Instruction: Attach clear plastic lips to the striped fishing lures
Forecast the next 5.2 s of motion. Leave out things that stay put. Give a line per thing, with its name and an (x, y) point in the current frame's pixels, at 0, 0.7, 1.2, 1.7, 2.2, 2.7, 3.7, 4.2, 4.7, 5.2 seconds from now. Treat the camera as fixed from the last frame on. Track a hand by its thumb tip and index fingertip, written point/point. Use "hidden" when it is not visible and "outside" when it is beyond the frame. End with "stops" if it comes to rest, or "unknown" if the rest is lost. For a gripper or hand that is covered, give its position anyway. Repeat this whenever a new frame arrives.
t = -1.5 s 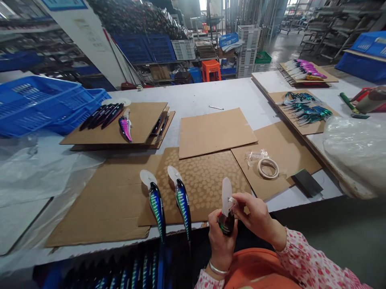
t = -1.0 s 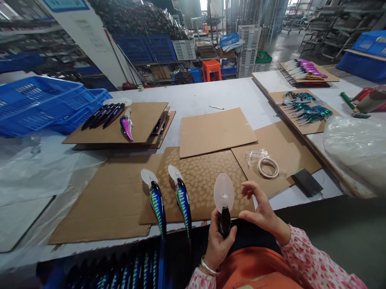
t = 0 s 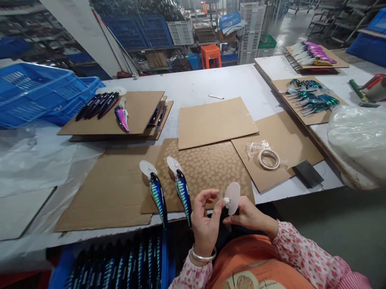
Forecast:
blue-green striped fishing lure: (228, 210) (229, 210) (226, 214) (222, 216) (222, 218) (224, 216) (224, 220) stops
small clear plastic strip: (224, 201) (222, 202) (220, 203) (220, 205) (220, 207) (220, 209) (221, 212) (221, 211) (221, 213) (219, 213)
left hand: (220, 200)/(212, 191) (224, 208)/(227, 204) (219, 206)/(215, 201) (216, 210)/(214, 209) (213, 212)/(217, 212) (220, 212)/(214, 205) (218, 212)/(214, 206) (220, 214)/(215, 207) (219, 214)/(212, 206) (216, 215)/(214, 209)
right hand: (223, 224)/(223, 215) (220, 219)/(226, 218) (219, 224)/(222, 220) (219, 223)/(218, 219) (220, 226)/(219, 222) (222, 230)/(223, 223) (222, 234)/(216, 221) (222, 235)/(218, 225) (222, 236)/(220, 226) (220, 235)/(217, 228)

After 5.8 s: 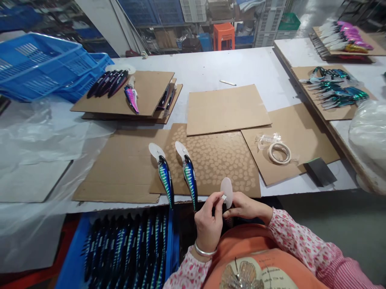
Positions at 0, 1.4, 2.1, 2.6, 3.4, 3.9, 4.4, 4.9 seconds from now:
blue-green striped fishing lure: (226, 207) (224, 210) (225, 211) (159, 272) (159, 270) hidden hidden hidden
blue-green striped fishing lure: (165, 174) (165, 174) (165, 174) (165, 174) (165, 174) (165, 174) (154, 186) (208, 196)
small clear plastic strip: hidden hidden hidden hidden hidden hidden (263, 140) (249, 154)
left hand: (222, 202)/(223, 195) (219, 202)/(217, 199) (218, 206)/(218, 207) outside/(161, 248) outside (149, 192)/(143, 188) (151, 177)/(154, 173) (220, 195)/(213, 186)
right hand: (223, 218)/(221, 211) (220, 217)/(219, 210) (218, 222)/(218, 220) (165, 276)/(147, 267) (208, 243)/(199, 241) (204, 222)/(219, 225) (267, 147)/(264, 143) (252, 156)/(250, 154)

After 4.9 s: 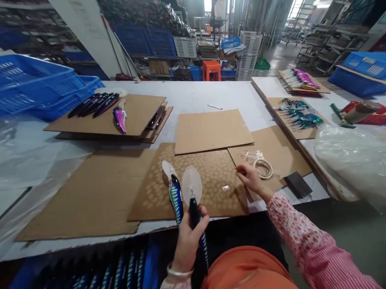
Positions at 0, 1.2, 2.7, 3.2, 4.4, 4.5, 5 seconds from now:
blue-green striped fishing lure: (195, 217) (212, 223) (217, 225) (217, 233) (215, 234) stops
small clear plastic strip: (235, 171) (211, 203) (214, 215) (215, 224) (212, 225) stops
left hand: (208, 213)/(201, 206) (224, 220)/(211, 213) (211, 222)/(212, 214) (212, 226)/(210, 215) (209, 229)/(210, 221) (209, 231)/(210, 222) (211, 231)/(205, 219)
right hand: (238, 172)/(237, 171) (216, 205)/(213, 200) (208, 239)/(214, 231) (211, 253)/(215, 237) (209, 254)/(207, 239) (209, 255)/(208, 240) (211, 257)/(212, 240)

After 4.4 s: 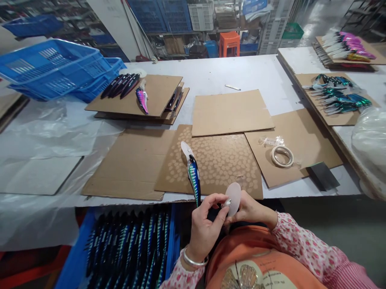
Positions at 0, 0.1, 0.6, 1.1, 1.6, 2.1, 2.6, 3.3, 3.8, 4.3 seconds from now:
blue-green striped fishing lure: (229, 211) (229, 211) (228, 212) (227, 213) (233, 216) (233, 220) (230, 222) (219, 217) (220, 217) (195, 233)
small clear plastic strip: (228, 203) (228, 203) (227, 205) (226, 205) (231, 206) (226, 214) (221, 222) (214, 207) (213, 206) hidden
left hand: (225, 207)/(225, 200) (224, 208)/(226, 200) (226, 208)/(221, 197) (224, 205)/(219, 195) (224, 208)/(217, 200) (228, 227)/(223, 208) (225, 235)/(219, 208) (212, 211)/(214, 204) (208, 209)/(208, 204) (165, 256)/(201, 221)
right hand: (224, 227)/(222, 214) (225, 228)/(223, 215) (226, 230)/(226, 215) (225, 229)/(225, 216) (224, 232)/(220, 218) (231, 223)/(225, 213) (226, 228)/(220, 213) (216, 231)/(215, 219) (212, 231)/(213, 220) unknown

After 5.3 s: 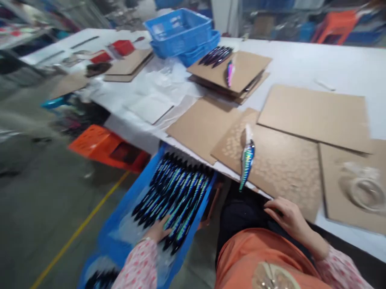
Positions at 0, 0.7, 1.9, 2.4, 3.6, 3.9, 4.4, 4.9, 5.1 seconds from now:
blue-green striped fishing lure: (247, 157) (248, 150) (266, 197) (267, 198) (274, 206) (273, 200) (273, 204) (269, 206) (269, 205)
small clear plastic strip: hidden (315, 180) (356, 180) (347, 187) (321, 193) (317, 193) (330, 199) (320, 199) (316, 199)
left hand: (172, 226)/(171, 215) (257, 155)/(248, 141) (288, 202)/(274, 191) (286, 203)/(274, 189) unknown
right hand: (268, 211)/(267, 210) (300, 183)/(300, 184) (313, 186)/(309, 181) (304, 191)/(301, 187) (292, 224)/(277, 204) (281, 208)/(276, 198) (276, 206)/(278, 208) (273, 210)/(273, 208) (273, 211)/(271, 207)

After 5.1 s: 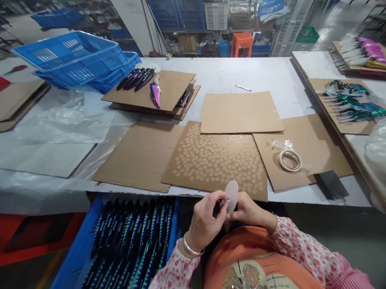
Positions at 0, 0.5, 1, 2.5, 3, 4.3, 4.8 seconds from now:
blue-green striped fishing lure: (228, 210) (226, 212) (225, 217) (201, 205) (63, 287) hidden hidden
small clear plastic strip: (227, 201) (223, 204) (224, 209) hidden hidden hidden hidden
left hand: (223, 204)/(226, 197) (222, 208)/(220, 196) (222, 211)/(217, 195) (172, 240)/(199, 216) outside/(72, 281) outside/(162, 280) (216, 237)/(211, 221)
right hand: (221, 220)/(224, 213) (220, 225)/(224, 216) (220, 235)/(218, 216) (199, 215)/(202, 201) (199, 234)/(194, 223) (197, 191)/(195, 177) (199, 192)/(196, 176)

